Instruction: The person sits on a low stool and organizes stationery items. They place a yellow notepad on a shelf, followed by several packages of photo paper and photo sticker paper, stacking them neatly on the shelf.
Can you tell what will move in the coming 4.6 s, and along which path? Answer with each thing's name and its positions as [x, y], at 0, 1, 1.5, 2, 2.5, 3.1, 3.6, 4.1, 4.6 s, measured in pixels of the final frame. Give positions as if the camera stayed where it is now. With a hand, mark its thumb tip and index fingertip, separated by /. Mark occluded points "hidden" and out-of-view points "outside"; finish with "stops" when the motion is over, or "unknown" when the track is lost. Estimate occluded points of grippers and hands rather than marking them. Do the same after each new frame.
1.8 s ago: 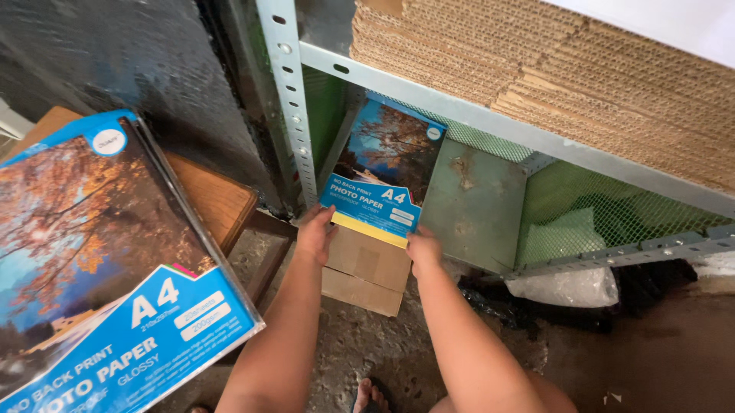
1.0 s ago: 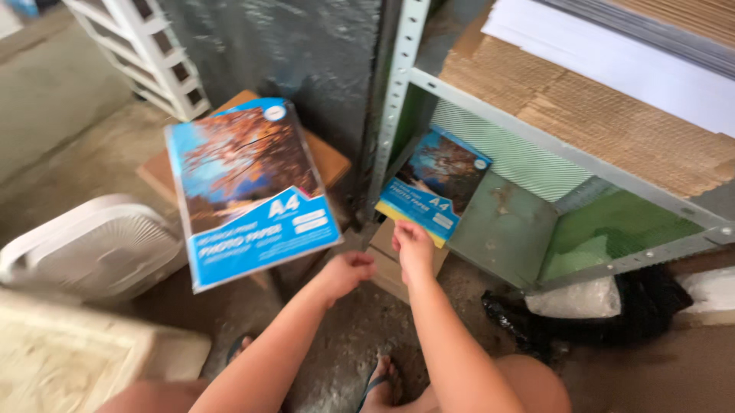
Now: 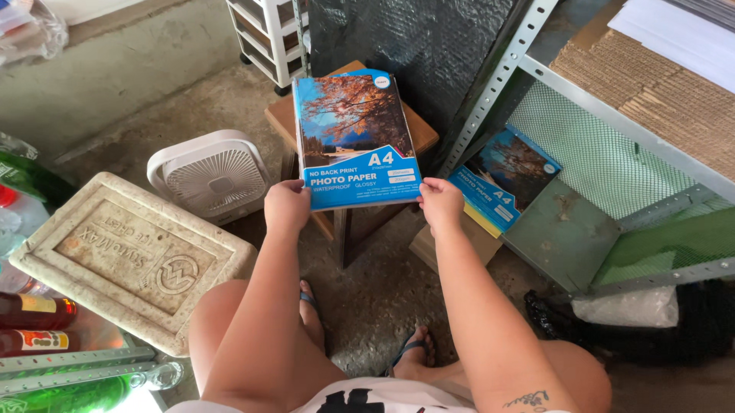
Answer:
blue A4 photo paper pack: [355, 135] [357, 136] [358, 139] [363, 148] [366, 155] [412, 186] [488, 208] [525, 201] [526, 171]
left hand: [307, 191]/[303, 184] [306, 185]/[300, 187] [309, 186]/[305, 180] [322, 202]/[315, 188] [323, 208]/[310, 185] [349, 230]/[346, 198] [430, 234]/[430, 203] [467, 210]/[462, 193] [471, 184]/[470, 170]
right hand: [421, 185]/[425, 178] [421, 185]/[426, 186] [414, 183]/[418, 180] [421, 193]/[420, 184] [419, 208]/[424, 190] [440, 271]/[449, 256] [499, 291]/[511, 280] [528, 275]/[542, 266] [525, 234]/[540, 229]

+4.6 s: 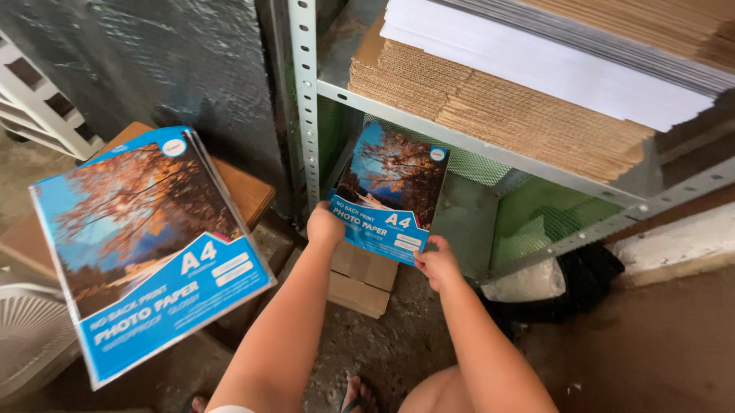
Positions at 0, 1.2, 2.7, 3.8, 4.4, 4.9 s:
blue A4 photo paper pack: [389, 189] [378, 183] [382, 178] [368, 216] stops
blue A4 photo paper pack: [147, 247] [147, 247] [147, 247] [147, 247] [147, 247] [160, 234]
left hand: [338, 226]/[332, 207] [333, 212]/[334, 201] [356, 242]/[352, 224] [94, 331]/[75, 328] [115, 350]/[103, 345] [102, 351]/[90, 343]
right hand: [414, 252]/[427, 238] [396, 231]/[407, 225] [384, 233]/[393, 220] [266, 279]/[276, 256] [255, 281]/[269, 262] [258, 278]/[268, 266]

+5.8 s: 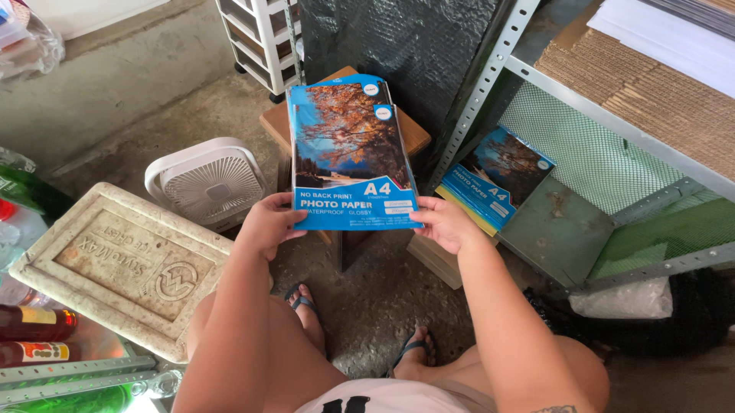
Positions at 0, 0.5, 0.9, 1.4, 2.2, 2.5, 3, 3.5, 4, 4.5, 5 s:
blue A4 photo paper pack: [351, 163] [389, 190] [460, 200] [501, 205] [498, 175] stops
left hand: [306, 213]/[298, 197] [342, 236]/[334, 215] [413, 236]/[406, 216] [453, 230]/[446, 209] [453, 178]/[444, 169] [446, 180]/[439, 178] [447, 185]/[442, 183] [453, 181]/[444, 181] [468, 181]/[452, 180] [475, 185]/[456, 184] [444, 216]/[441, 215]
right hand: [405, 214]/[406, 202] [433, 262]/[437, 242] [500, 278]/[504, 257] [528, 275]/[538, 260] [500, 229]/[514, 223] [499, 225]/[513, 221] [496, 229]/[509, 225] [494, 228]/[510, 225] [494, 229]/[510, 220] [494, 232]/[502, 222] [495, 224]/[507, 225]

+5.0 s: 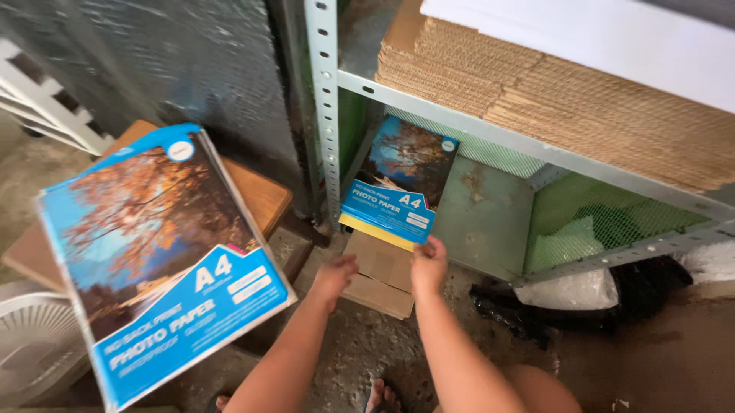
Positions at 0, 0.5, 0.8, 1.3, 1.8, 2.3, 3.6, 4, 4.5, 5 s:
blue A4 photo paper pack: [158, 262] [158, 262] [158, 262] [158, 262] [160, 256] [159, 268] [193, 313] [281, 306] [383, 281] [413, 233]
left hand: [355, 262]/[353, 257] [338, 320]/[335, 308] [242, 338]/[246, 312] [131, 346]/[119, 339] [120, 364]/[109, 357] [99, 382]/[95, 372] outside/[118, 406] outside/[198, 390] [307, 381]/[307, 326] [345, 271]/[341, 253]
right hand: [416, 244]/[430, 238] [376, 256]/[379, 251] [322, 274]/[324, 262] [274, 303]/[287, 277] [270, 299]/[282, 282] [262, 312]/[273, 300] [298, 373]/[302, 334] [366, 388]/[371, 360] [428, 363]/[438, 342] [438, 300]/[450, 288]

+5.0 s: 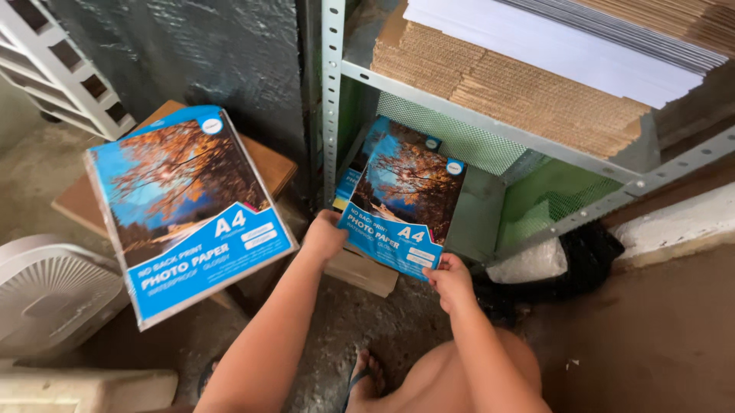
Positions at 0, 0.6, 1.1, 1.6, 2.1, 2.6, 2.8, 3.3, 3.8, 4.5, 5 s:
blue A4 photo paper pack: [402, 206] [395, 171] [388, 169] [388, 161] [387, 159] [386, 159] [387, 168] stops
blue A4 photo paper pack: [187, 212] [187, 212] [187, 212] [187, 212] [187, 212] [187, 212] [187, 212] [187, 212] [187, 212] [180, 193] [180, 196]
left hand: [343, 232]/[340, 219] [342, 200]/[334, 194] [352, 191]/[335, 187] [353, 184]/[337, 190] [352, 176]/[338, 185] [350, 189]/[339, 197] [344, 215]/[345, 219] [332, 262]/[327, 256] [153, 272]/[147, 270] [134, 295]/[130, 294] [124, 293]/[119, 296]
right hand: [423, 269]/[433, 259] [407, 233]/[420, 224] [407, 222]/[419, 218] [408, 221]/[419, 214] [407, 221]/[418, 211] [412, 221]/[425, 222] [407, 229]/[412, 230] [370, 222]/[371, 219] [293, 236]/[298, 224] [273, 237]/[279, 229] [256, 241]/[263, 227]

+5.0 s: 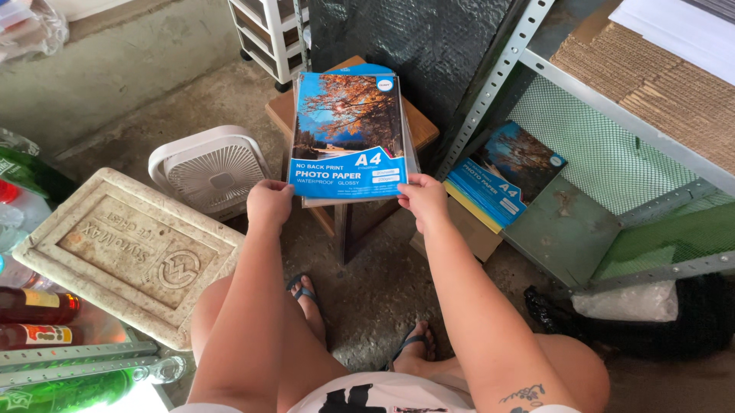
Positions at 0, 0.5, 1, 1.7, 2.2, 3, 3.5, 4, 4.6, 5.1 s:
blue A4 photo paper pack: [348, 134] [355, 147] [375, 170] [425, 202] [478, 220] [517, 191] [509, 181] [499, 183] [504, 176] [506, 172]
left hand: [295, 188]/[289, 190] [306, 194]/[296, 188] [327, 224]/[322, 217] [374, 254]/[371, 236] [423, 265]/[424, 246] [457, 207]/[455, 198] [459, 187]/[454, 188] [456, 191]/[449, 192] [465, 180]/[445, 182] [473, 176]/[452, 177]
right hand: [398, 184]/[404, 177] [407, 198]/[414, 188] [430, 232]/[434, 216] [466, 279]/[470, 266] [518, 298]/[524, 284] [527, 260]/[538, 253] [511, 241]/[521, 236] [506, 237]/[514, 234] [506, 232]/[514, 231] [509, 225]/[518, 226]

